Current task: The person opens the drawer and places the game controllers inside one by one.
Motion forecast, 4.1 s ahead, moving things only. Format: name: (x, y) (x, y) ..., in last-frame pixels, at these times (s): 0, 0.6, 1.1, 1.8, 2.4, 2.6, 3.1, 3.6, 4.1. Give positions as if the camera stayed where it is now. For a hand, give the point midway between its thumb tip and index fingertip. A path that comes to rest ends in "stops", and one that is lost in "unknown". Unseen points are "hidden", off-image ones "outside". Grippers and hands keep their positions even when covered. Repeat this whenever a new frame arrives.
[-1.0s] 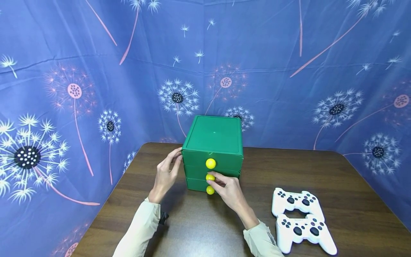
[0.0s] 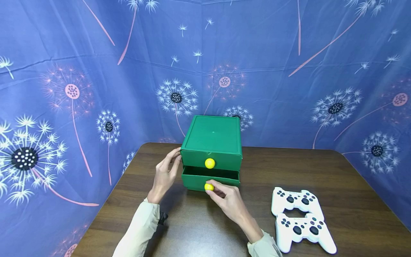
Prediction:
green drawer with yellow knob: (210, 181) (210, 184) (209, 186) (209, 188) (209, 189) (209, 190) (209, 191) (208, 194) (209, 195)
right hand: (209, 190) (209, 195) (208, 199) (207, 202) (207, 204) (207, 205) (207, 208) (207, 213) (207, 216)

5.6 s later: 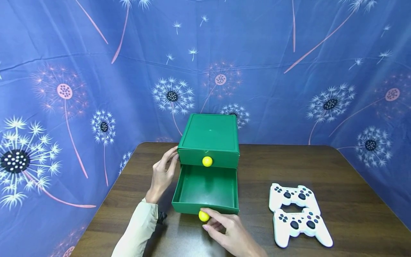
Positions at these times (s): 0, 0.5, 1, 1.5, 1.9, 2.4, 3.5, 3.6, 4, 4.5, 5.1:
right hand: (206, 222) (216, 229) (238, 227) (262, 218) (284, 208) (308, 203) (322, 199) (321, 199) (320, 198) (319, 199) (315, 198)

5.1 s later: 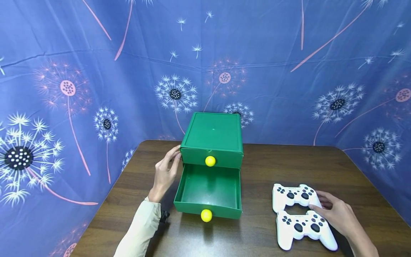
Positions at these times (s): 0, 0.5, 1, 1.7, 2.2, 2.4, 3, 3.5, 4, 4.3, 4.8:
white game controller: (297, 195) (296, 195) (296, 194) (296, 192) (294, 188) (292, 187) (283, 186) (274, 184) (261, 183) (252, 182) (240, 182)
right hand: (320, 200) (319, 200) (321, 201) (323, 199) (320, 196) (318, 195) (308, 194) (299, 192) (286, 190) (278, 189) (267, 189)

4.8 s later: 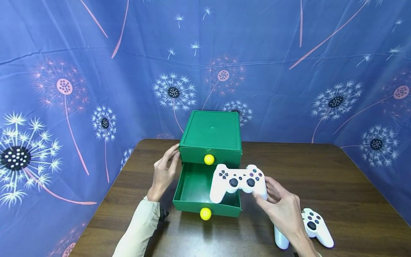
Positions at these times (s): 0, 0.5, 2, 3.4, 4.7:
white game controller: (239, 180) (230, 180) (219, 181) (211, 184) (211, 184)
right hand: (265, 187) (255, 186) (238, 186) (235, 188) (206, 221)

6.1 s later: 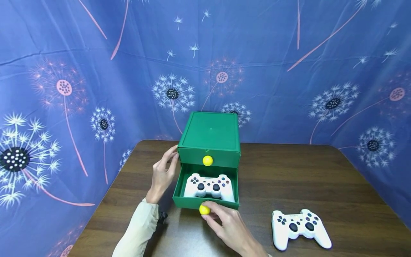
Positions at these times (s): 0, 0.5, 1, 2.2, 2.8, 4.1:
green drawer with yellow knob: (206, 194) (207, 192) (207, 189) (208, 186) (208, 182) (208, 177)
right hand: (206, 215) (206, 211) (206, 207) (207, 201) (207, 194) (208, 186)

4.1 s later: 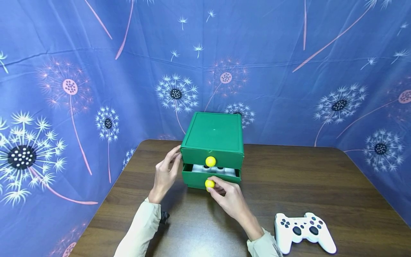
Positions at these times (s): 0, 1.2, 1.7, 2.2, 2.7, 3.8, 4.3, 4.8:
right hand: (211, 187) (211, 183) (212, 181) (212, 179) (212, 179) (211, 191) (211, 190) (210, 196)

